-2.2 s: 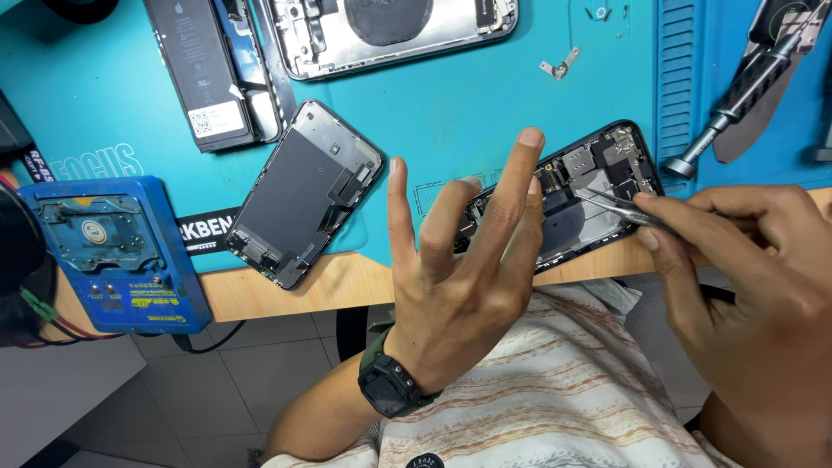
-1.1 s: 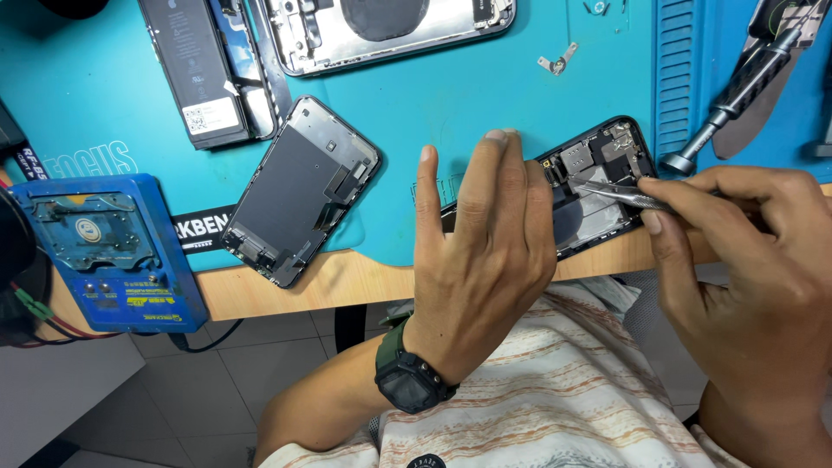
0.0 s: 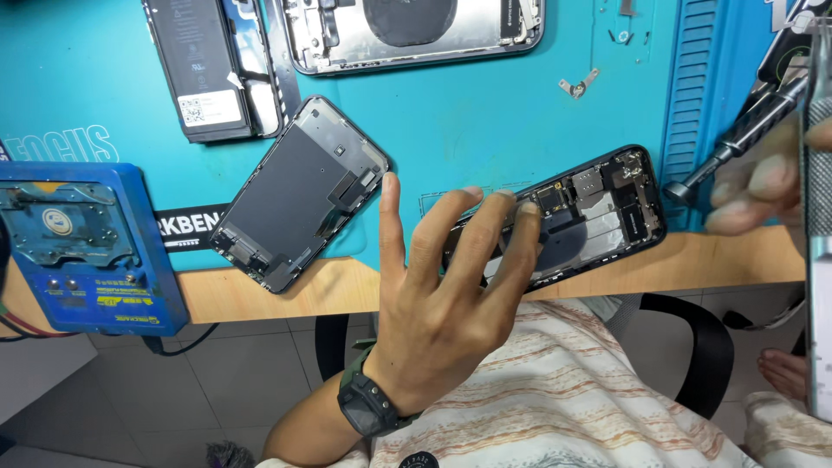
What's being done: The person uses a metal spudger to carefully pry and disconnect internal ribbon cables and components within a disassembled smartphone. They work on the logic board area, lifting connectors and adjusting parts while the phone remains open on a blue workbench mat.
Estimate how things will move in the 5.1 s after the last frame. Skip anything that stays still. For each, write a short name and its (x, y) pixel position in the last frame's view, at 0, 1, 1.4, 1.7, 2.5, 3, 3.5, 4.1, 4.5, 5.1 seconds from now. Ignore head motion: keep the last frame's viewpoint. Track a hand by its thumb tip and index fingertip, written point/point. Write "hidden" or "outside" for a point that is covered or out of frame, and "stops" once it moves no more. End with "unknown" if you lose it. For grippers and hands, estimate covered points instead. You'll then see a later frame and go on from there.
metal tweezers: (819, 195) (691, 150) (681, 170) (684, 179) (679, 198) (674, 142) (667, 117) (664, 100) (663, 91) (653, 89)
open black phone body with logic board: (559, 226) (550, 224) (543, 223) stops
left hand: (526, 222)/(532, 220) (522, 210)/(518, 215) (519, 210)/(520, 215) (525, 208)/(520, 220) (520, 205)/(524, 210) (530, 198)/(527, 219) (524, 204)/(529, 204) (530, 210)/(532, 208) (533, 213)/(534, 205) (533, 211)/(533, 198)
right hand: outside/(794, 143) (630, 179)/(606, 156) (584, 188)/(575, 181) (583, 192)/(577, 190) (602, 214)/(581, 187) (580, 175)/(577, 171) (578, 162)/(585, 144) (578, 160)/(595, 132) (573, 158)/(589, 133) (561, 155)/(584, 139)

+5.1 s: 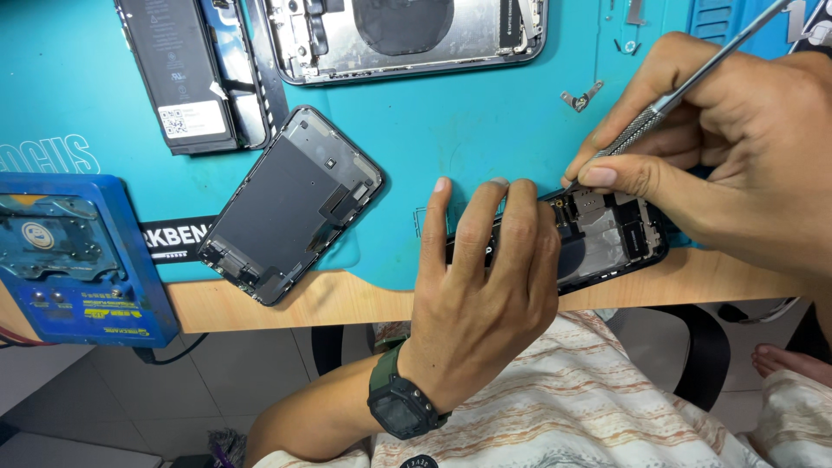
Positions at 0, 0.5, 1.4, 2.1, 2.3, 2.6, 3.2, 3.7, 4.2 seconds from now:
metal tweezers: (676, 99) (692, 113) (680, 105) stops
left hand: (543, 226)/(542, 210) (532, 232)/(540, 205) (528, 229)/(540, 200) (541, 225)/(545, 198) (539, 223)/(547, 197) (558, 228)/(545, 202) (561, 238)/(549, 224) (553, 235)/(558, 223) (547, 236)/(554, 212)
right hand: (573, 166)/(598, 149) (578, 178)/(594, 156) stops

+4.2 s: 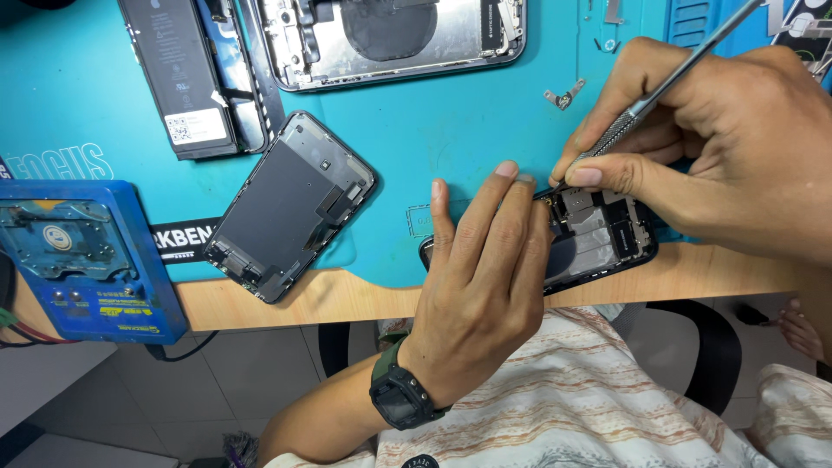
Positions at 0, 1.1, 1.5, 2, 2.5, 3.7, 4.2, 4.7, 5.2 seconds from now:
metal tweezers: (657, 95) (724, 240) (711, 246) (714, 238) (715, 219) (722, 205) (723, 205) (731, 213) (648, 217)
left hand: (532, 230)/(541, 208) (534, 230)/(546, 218) (543, 223)/(547, 217) (539, 224)/(548, 212) (539, 226)/(547, 217) (558, 235)/(550, 211) (542, 239)/(551, 205) (553, 234)/(554, 205) (549, 235)/(551, 192)
right hand: (568, 171)/(579, 150) (642, 230)/(660, 221) (629, 234)/(660, 214) (619, 225)/(654, 213) (629, 208)/(636, 207) (620, 201)/(608, 193) (619, 202)/(611, 198) (675, 214)/(705, 200) (579, 237)/(633, 193)

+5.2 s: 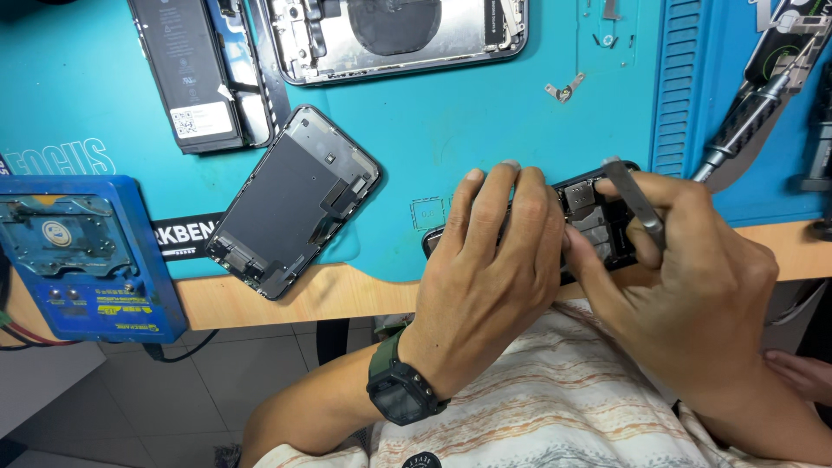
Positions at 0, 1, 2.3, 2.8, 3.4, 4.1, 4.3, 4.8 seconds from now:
metal tweezers: (640, 208) (616, 188) (729, 173) (715, 240) (705, 248) (701, 250) (702, 250) (703, 241)
left hand: (545, 223)/(546, 183) (533, 207)/(537, 200) (533, 206)/(538, 190) (535, 205)/(538, 192) (534, 206)/(542, 190) (529, 208)/(543, 189) stops
right hand: (573, 230)/(625, 185) (585, 191)/(599, 189) (680, 201)/(681, 213) (673, 234)/(726, 247) (645, 212)/(645, 222) (639, 216)/(649, 228) (635, 216)/(662, 225) (640, 212)/(663, 231)

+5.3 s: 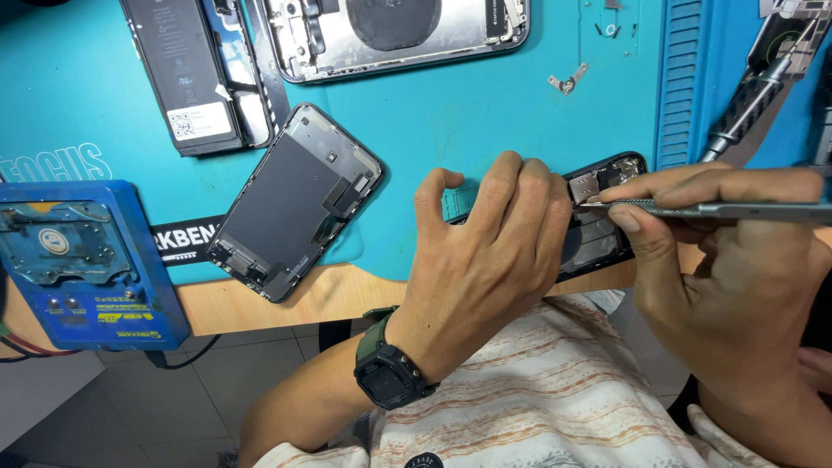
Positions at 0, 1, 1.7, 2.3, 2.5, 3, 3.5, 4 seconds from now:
metal tweezers: (709, 211) (691, 142) (742, 187) (621, 170) (622, 176) (611, 176) (629, 171) (602, 207)
left hand: (532, 204)/(542, 183) (530, 203)/(542, 181) (533, 202)/(539, 187) (546, 196)/(540, 194) (545, 194)/(540, 194) (550, 196)/(535, 205) (549, 193)/(535, 204) (562, 218)/(521, 221)
right hand: (622, 194)/(672, 194) (599, 182)/(635, 150) (692, 173)/(701, 151) (597, 182)/(587, 179) (601, 183)/(595, 189) (591, 188)/(576, 178) (605, 182)/(585, 181) (580, 216)/(572, 179)

